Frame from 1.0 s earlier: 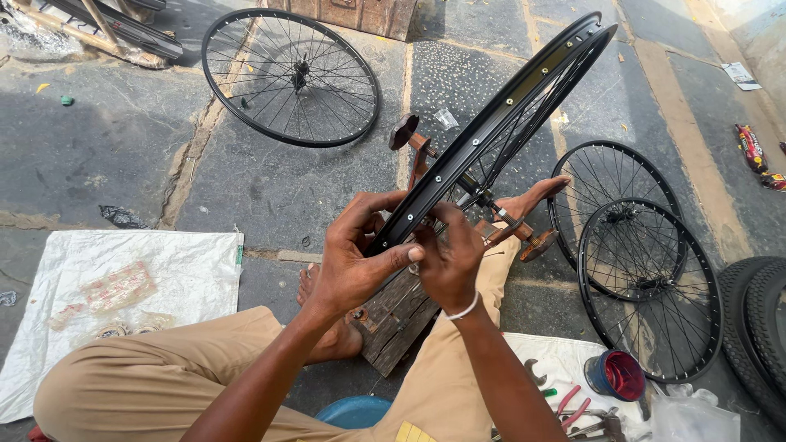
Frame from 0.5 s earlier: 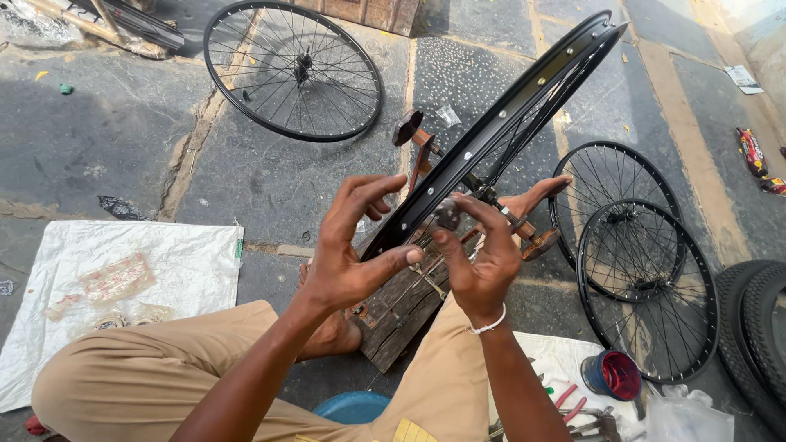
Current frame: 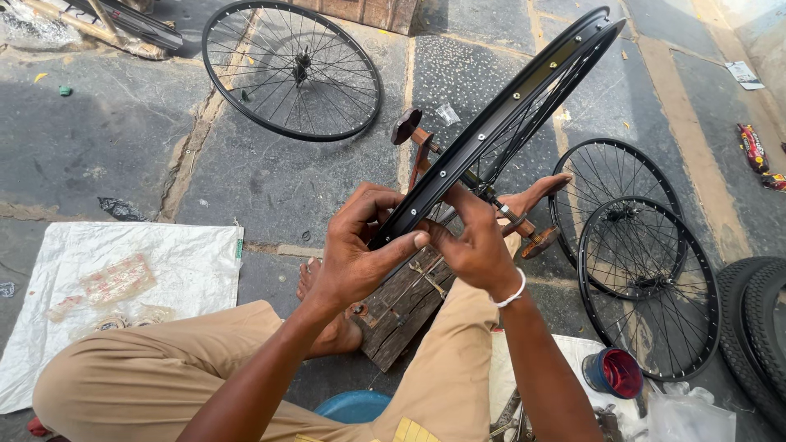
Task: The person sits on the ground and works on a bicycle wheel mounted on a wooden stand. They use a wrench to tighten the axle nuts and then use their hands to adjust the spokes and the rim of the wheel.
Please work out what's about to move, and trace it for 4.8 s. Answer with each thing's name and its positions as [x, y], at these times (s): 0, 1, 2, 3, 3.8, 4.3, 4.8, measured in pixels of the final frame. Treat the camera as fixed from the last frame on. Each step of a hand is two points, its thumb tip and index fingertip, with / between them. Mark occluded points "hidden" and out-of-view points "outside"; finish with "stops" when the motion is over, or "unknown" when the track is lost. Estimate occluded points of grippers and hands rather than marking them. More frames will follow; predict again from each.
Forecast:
black spoked bicycle wheel: [494, 142] [482, 168] [391, 226] [393, 227] [422, 212] [420, 218] [403, 228]
small round metal spoke wrench: [463, 199] [494, 174] [398, 286] [397, 288] [396, 284] [399, 292] [399, 291]
left hand: [425, 238]/[411, 202] [488, 181]/[470, 120] [344, 303]/[351, 313] [375, 301]/[360, 281] [390, 240]/[377, 225] [389, 256]/[382, 242] [372, 301]/[362, 286]
right hand: [425, 224]/[421, 191] [482, 185]/[494, 178] [392, 294]/[398, 289] stops

